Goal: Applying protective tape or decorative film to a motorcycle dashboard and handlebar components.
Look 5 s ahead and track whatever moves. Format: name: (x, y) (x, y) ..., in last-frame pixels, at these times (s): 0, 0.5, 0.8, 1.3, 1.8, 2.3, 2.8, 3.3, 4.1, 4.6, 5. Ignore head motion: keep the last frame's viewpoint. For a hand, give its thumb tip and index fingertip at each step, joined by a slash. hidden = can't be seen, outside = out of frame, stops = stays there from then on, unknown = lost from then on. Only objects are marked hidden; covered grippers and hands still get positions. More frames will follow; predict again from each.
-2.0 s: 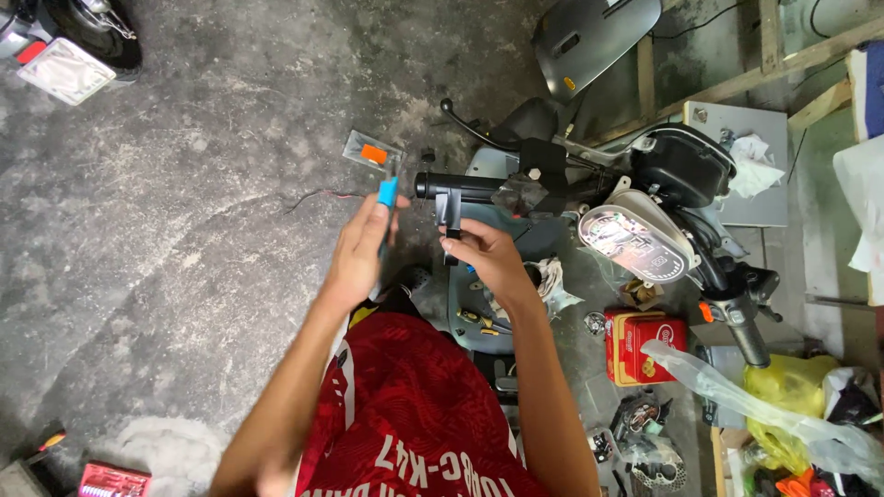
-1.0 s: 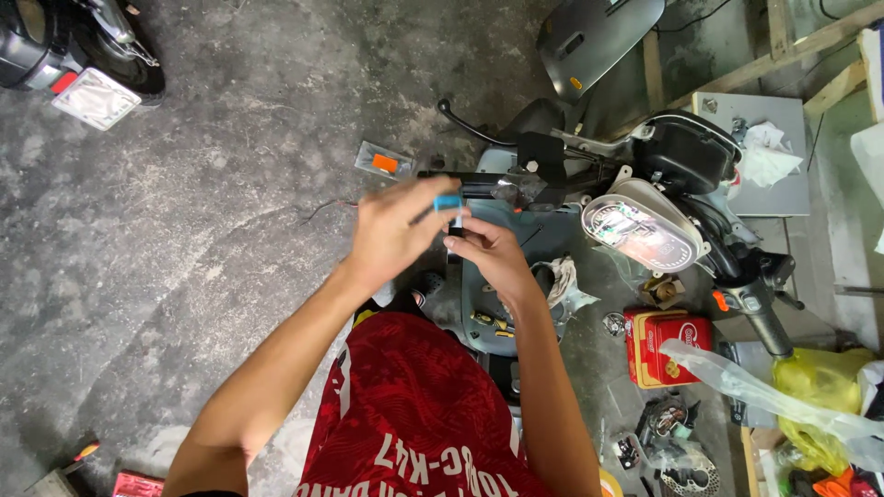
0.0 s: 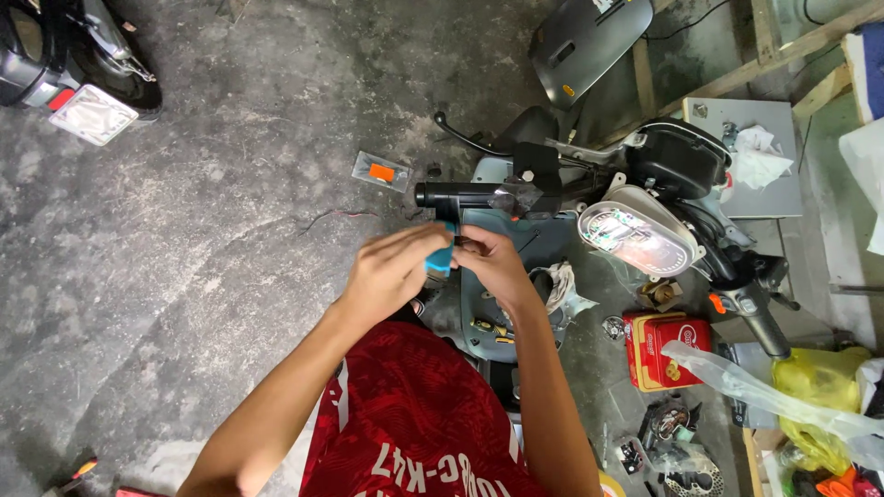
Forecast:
blue utility knife: (441, 257) (377, 245) (380, 235) (389, 236) (408, 250) (420, 249) (423, 247) (424, 249) (359, 294) (414, 364) (422, 394)
black tape roll: (457, 250) (452, 256) (453, 256) (453, 253) (455, 257) (453, 258) (453, 258) (453, 258) (431, 300) (455, 326) (456, 352)
left hand: (431, 250)/(437, 236) (389, 257)/(370, 222) (392, 250)/(381, 222) (398, 246)/(394, 218) (410, 261)/(409, 235) (414, 265)/(415, 237) (416, 265)/(418, 236) (419, 266)/(418, 237) (369, 317)/(352, 308) (448, 359)/(438, 348) (444, 386)/(444, 366)
right hand: (451, 254)/(445, 233) (447, 256)/(442, 238) (450, 256)/(443, 238) (451, 253)/(444, 234) (451, 257)/(445, 241) (448, 259)/(444, 231) (448, 258)/(445, 230) (448, 260)/(445, 231) (435, 314)/(436, 278) (458, 349)/(467, 307) (475, 345)/(476, 336)

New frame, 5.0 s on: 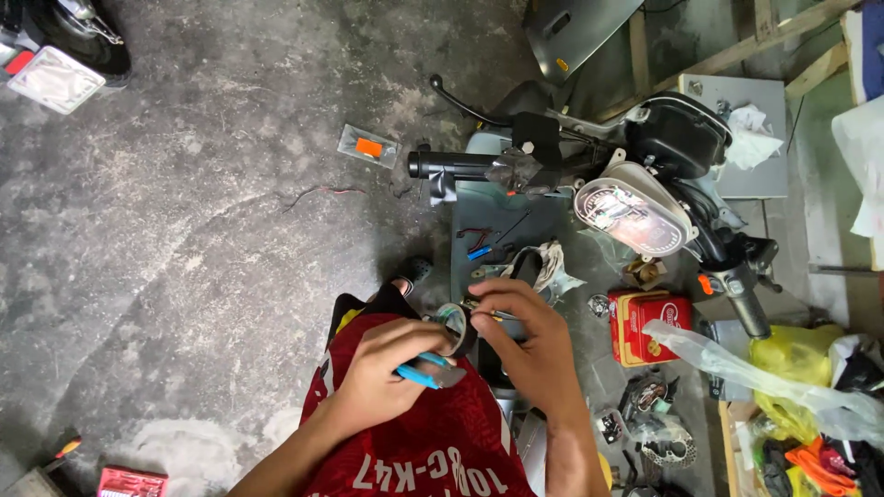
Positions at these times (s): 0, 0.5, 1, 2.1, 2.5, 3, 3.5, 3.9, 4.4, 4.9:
blue utility knife: (421, 371) (436, 364) (414, 249) (446, 250) (577, 337) (596, 383) (594, 374) (588, 376) (649, 410) (645, 318)
black tape roll: (457, 329) (472, 345) (526, 268) (628, 431) outside outside outside outside stops
short strip of black tape: (442, 188) (442, 188) (442, 188) (523, 239) (615, 361) (624, 405) (622, 396) (625, 404) (716, 457) (752, 372)
left hand: (444, 363)/(444, 343) (462, 358)/(448, 345) (448, 243)/(448, 230) (488, 280)/(467, 298) (584, 370)/(561, 381) (594, 415)/(588, 420) (595, 401)/(587, 410) (593, 402)/(591, 400) (656, 437)/(651, 422) (655, 355)/(635, 346)
right hand: (477, 322)/(478, 313) (493, 311)/(499, 307) (571, 306)/(577, 311) (576, 421)/(583, 413) outside outside outside outside (696, 438)/(672, 415) (736, 389)/(760, 387)

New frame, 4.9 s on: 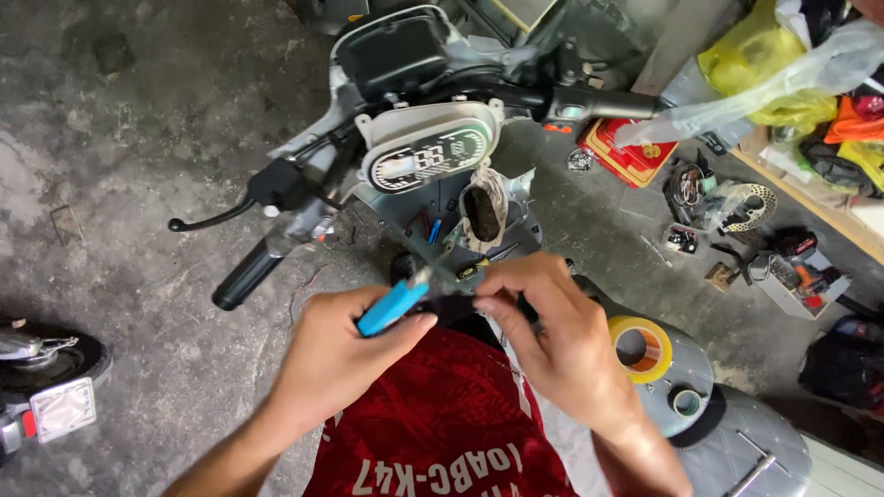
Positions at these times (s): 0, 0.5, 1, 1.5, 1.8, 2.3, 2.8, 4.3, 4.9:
blue utility knife: (392, 305) (361, 303) (329, 447) (278, 358) (270, 331) (275, 339) (270, 350) (405, 302) (377, 190)
short strip of black tape: (450, 305) (417, 265) (386, 369) (280, 314) (246, 296) (253, 304) (247, 314) (437, 285) (394, 156)
left hand: (426, 326)/(411, 331) (417, 299)/(417, 298) (358, 365)/(326, 346) (316, 329)/(319, 341) (279, 303)/(290, 313) (285, 309)/(293, 313) (279, 320)/(292, 323) (438, 290)/(442, 301) (398, 173)/(406, 188)
right hand: (486, 304)/(495, 289) (424, 229)/(417, 201) (443, 388)/(437, 387) (252, 300)/(187, 278) (214, 286)/(165, 281) (225, 297)/(190, 285) (214, 314)/(185, 305) (440, 271)/(434, 262) (384, 137)/(381, 118)

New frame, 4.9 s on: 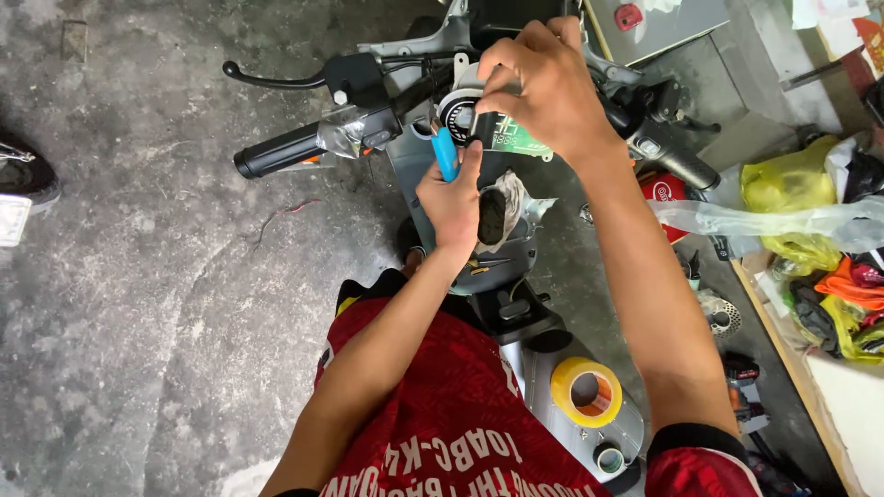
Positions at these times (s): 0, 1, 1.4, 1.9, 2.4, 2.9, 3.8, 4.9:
blue utility knife: (445, 153) (426, 159) (403, 148) (419, 220) (441, 177) (438, 145) (438, 141) (437, 138)
short strip of black tape: (482, 127) (476, 132) (467, 111) (467, 190) (483, 148) (478, 126) stops
left hand: (473, 146)/(472, 164) (462, 151)/(458, 167) (448, 144)/(446, 159) (455, 218)/(450, 219) (480, 175)/(475, 190) (472, 141)/(465, 161) (470, 138)/(461, 157) (470, 137)/(462, 154)
right hand: (486, 104)/(495, 84) (502, 146)/(508, 124) (502, 152)/(490, 142) (484, 177)/(488, 167) (495, 133)/(504, 126) (483, 114)/(490, 103) (486, 107)/(492, 96) (489, 105)/(495, 101)

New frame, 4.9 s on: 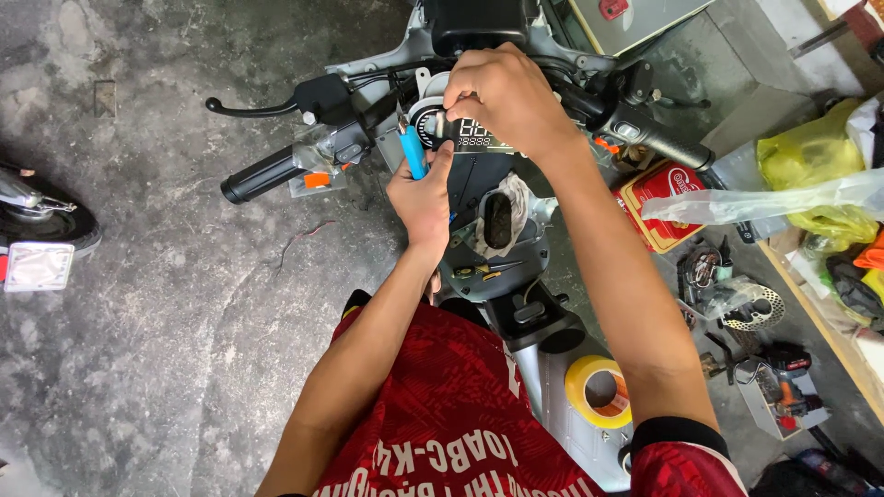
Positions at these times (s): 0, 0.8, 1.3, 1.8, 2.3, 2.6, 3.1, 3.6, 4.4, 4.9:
blue utility knife: (412, 150) (413, 152) (413, 150) (414, 151) (415, 151) (417, 149) (420, 147) (415, 164) (500, 312) (503, 244)
left hand: (445, 146)/(438, 163) (446, 145)/(439, 165) (446, 144)/(440, 163) (447, 145)/(440, 163) (447, 143)/(442, 163) (447, 142)/(442, 163) (448, 140)/(441, 164) (445, 161)/(434, 187) (432, 236)/(420, 241) (466, 103)/(462, 80)
right hand: (450, 113)/(455, 109) (450, 113)/(455, 110) (450, 112)/(456, 109) (450, 114)/(456, 110) (452, 114)/(456, 111) (452, 115)/(456, 109) (454, 116)/(458, 109) (455, 116)/(456, 77) (506, 284)/(490, 282) (498, 209)/(505, 196)

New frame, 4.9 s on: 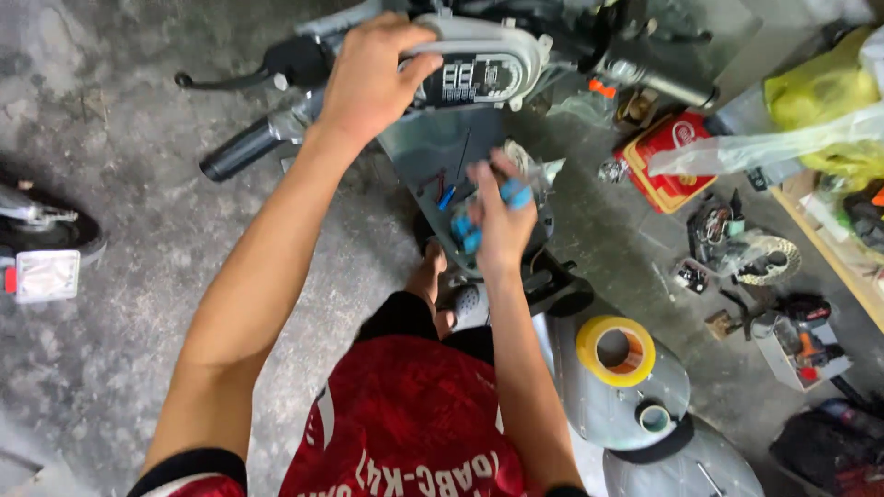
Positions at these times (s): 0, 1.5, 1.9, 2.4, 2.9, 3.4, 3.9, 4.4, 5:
blue utility knife: (495, 211) (467, 148) stops
short strip of black tape: (432, 86) (428, 73) (430, 67) (424, 65) stops
left hand: (440, 64)/(433, 39) (429, 91)/(432, 35) (444, 73)/(433, 39) stops
right hand: (485, 175)/(492, 162) (470, 106)/(462, 111) (470, 105)/(463, 110) (467, 104)/(458, 107) stops

